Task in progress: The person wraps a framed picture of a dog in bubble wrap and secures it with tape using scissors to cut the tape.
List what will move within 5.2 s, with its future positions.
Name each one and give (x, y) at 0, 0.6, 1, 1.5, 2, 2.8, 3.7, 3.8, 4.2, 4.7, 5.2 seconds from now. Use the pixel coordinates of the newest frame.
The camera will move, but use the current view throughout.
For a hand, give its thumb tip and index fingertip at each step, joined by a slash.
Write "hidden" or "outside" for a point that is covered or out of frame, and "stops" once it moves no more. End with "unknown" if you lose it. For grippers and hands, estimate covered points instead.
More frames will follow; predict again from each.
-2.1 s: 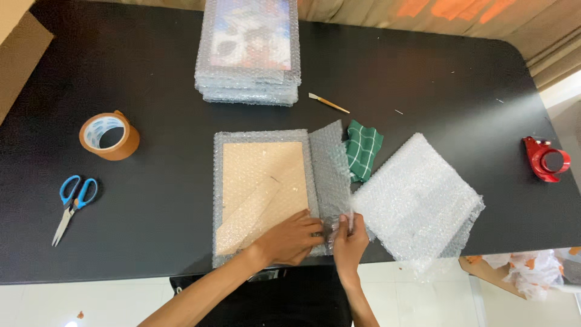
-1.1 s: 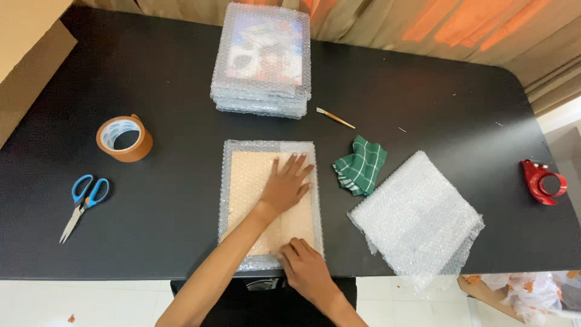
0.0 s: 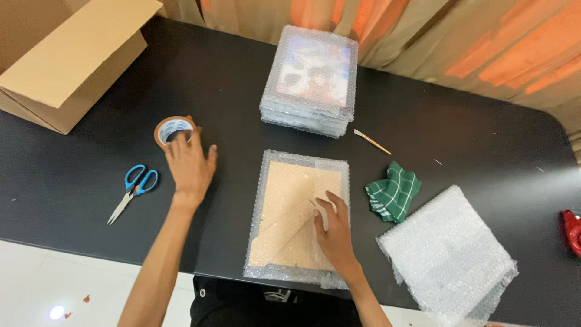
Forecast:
roll of brown packing tape: (176, 134) (232, 160) (259, 172) (283, 169) (293, 173) (238, 198) (221, 212) (221, 211) (202, 188) (153, 214) (173, 189)
blue-handled scissors: (132, 192) (132, 192) (132, 192) (132, 192) (132, 192) (132, 192) (132, 192) (132, 192) (158, 177) (187, 160) (219, 142)
left hand: (214, 149)/(205, 137) (225, 177)/(220, 175) (245, 193)/(243, 184) (254, 178)/(243, 167) (269, 179)/(258, 164) (231, 187)/(241, 177) (196, 162)/(200, 152) (197, 165)/(202, 155) (190, 167)/(195, 159) (142, 177)/(144, 171) (162, 172)/(164, 168)
right hand: (315, 215)/(313, 202) (271, 204)/(270, 198) (247, 191)/(250, 186) (265, 188)/(265, 189) (277, 192)/(276, 195) (233, 206)/(241, 204) (226, 228)/(222, 224) (232, 223)/(223, 222) (213, 153)/(204, 149) (160, 165)/(160, 166) (238, 148)/(238, 136)

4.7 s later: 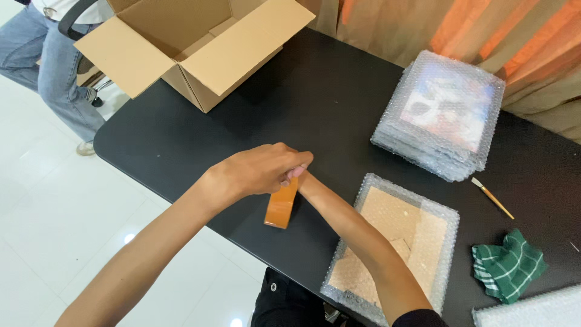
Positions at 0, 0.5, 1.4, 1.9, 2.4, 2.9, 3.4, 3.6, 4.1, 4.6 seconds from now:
roll of brown packing tape: (279, 212) (298, 192) (334, 202) (335, 202) (335, 202) (334, 200) (336, 201) (339, 197) stops
blue-handled scissors: (345, 178) (355, 164) (400, 215) (397, 197) (385, 192) (380, 189) (380, 189) (385, 195) (367, 165) (352, 159)
piece of brown tape: hidden hidden hidden hidden hidden hidden hidden (360, 179) (386, 202) (421, 216)
left hand: (287, 179)/(293, 175) (304, 179)/(310, 177) (348, 184)/(364, 173) (356, 186)/(379, 173) (357, 185)/(381, 172) (353, 182)/(375, 169) (355, 182)/(377, 168) (359, 177)/(381, 162) (379, 202)/(399, 181) (403, 229)/(421, 225)
right hand: (273, 160)/(273, 160) (359, 168)/(362, 156) (383, 218)/(388, 191) (386, 208)/(386, 177) (377, 207)/(378, 178) (377, 200)/(378, 179) (380, 197)/(380, 184) (385, 211)/(382, 189) (369, 173)/(372, 162) (419, 186)/(400, 213)

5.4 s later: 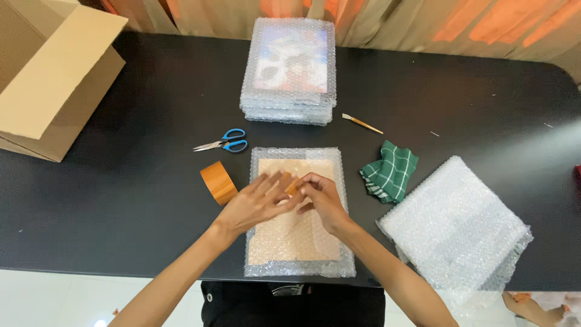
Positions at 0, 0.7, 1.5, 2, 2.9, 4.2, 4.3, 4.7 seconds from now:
piece of brown tape: (292, 186) (317, 158) (311, 158) (308, 166) (309, 155) (301, 161) (300, 162) (297, 165)
left hand: (289, 197)/(301, 195) (316, 169)/(317, 146) (307, 164)/(304, 156) (299, 167)/(305, 157) (300, 151)/(298, 152) (289, 155)/(289, 157) (289, 156)/(290, 157) (291, 174)/(295, 160)
right hand: (296, 184)/(295, 189) (319, 162)/(321, 163) (314, 168)/(315, 161) (315, 174)/(314, 163) (319, 158)/(316, 147) (301, 168)/(308, 162) (299, 170)/(306, 161) (298, 181)/(300, 162)

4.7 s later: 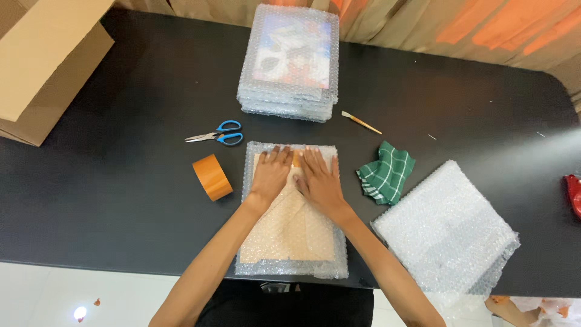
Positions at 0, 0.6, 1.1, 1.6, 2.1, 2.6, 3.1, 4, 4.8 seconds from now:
roll of brown packing tape: (212, 177) (212, 177) (212, 177) (206, 181) (206, 182) (203, 203) (207, 191) (196, 193) (197, 193)
blue-handled scissors: (218, 135) (218, 135) (218, 135) (218, 135) (218, 135) (218, 135) (218, 135) (234, 127) (243, 176)
left hand: (289, 168)/(294, 154) (296, 174)/(298, 156) (272, 208)/(278, 191) (212, 199)/(205, 184) (190, 182)/(195, 181) (160, 153)/(165, 154) (180, 154)/(179, 156) (184, 161)/(182, 164) (185, 154)/(184, 159)
right hand: (298, 175)/(299, 156) (313, 168)/(313, 148) (301, 156)/(305, 140) (219, 206)/(221, 188) (212, 194)/(219, 193) (213, 211)/(220, 204) (223, 202)/(217, 190) (246, 141)/(246, 128) (244, 202)/(257, 177)

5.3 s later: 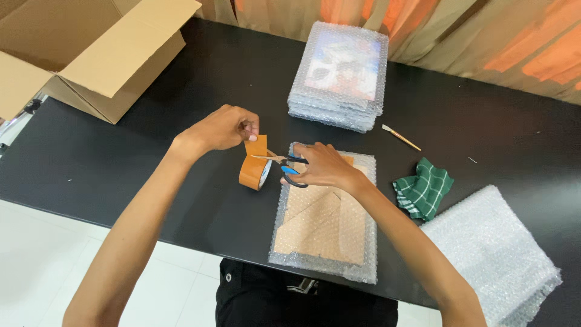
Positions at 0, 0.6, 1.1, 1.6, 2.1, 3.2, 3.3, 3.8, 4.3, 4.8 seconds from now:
roll of brown packing tape: (255, 173) (256, 172) (256, 171) (257, 170) (258, 170) (281, 168) stops
blue-handled scissors: (281, 162) (279, 161) (278, 159) (279, 159) (280, 159) (315, 137) stops
piece of brown tape: hidden hidden hidden hidden hidden (337, 164) (338, 174) (353, 193) (352, 206) (359, 214)
left hand: (252, 138)/(251, 141) (256, 137)/(252, 141) (256, 136)/(253, 140) (254, 138)/(251, 141) (254, 138)/(251, 142) (328, 171)/(338, 166) (329, 176)/(340, 172) (343, 196)/(356, 196) (339, 213)/(348, 209) (347, 217)/(343, 196)
right hand: (288, 179)/(296, 161) (284, 179)/(293, 162) (282, 179)/(295, 162) (289, 173)/(298, 164) (291, 173)/(297, 164) (327, 140)/(328, 137) (333, 144)/(333, 147) (353, 196)/(354, 186) (355, 201)/(365, 195) (364, 207)/(369, 195)

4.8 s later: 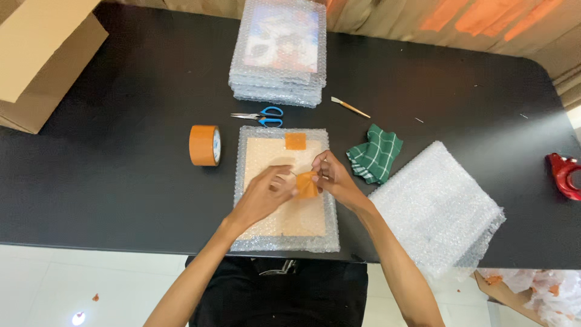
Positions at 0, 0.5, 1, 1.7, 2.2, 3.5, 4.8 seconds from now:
piece of brown tape: (307, 184) (299, 184) (300, 187) (304, 202) (300, 215) (294, 218) (298, 221)
left hand: (293, 189)/(288, 169) (294, 187)/(293, 185) (289, 193)/(289, 195) (283, 205)/(282, 201) (292, 218)/(292, 217) (275, 208)/(269, 207) (240, 199)/(235, 188)
right hand: (311, 177)/(315, 165) (315, 180)/(314, 167) (295, 195)/(299, 190) (312, 202)/(311, 210) (308, 217)/(309, 215) (306, 222)/(306, 219) (320, 206)/(333, 192)

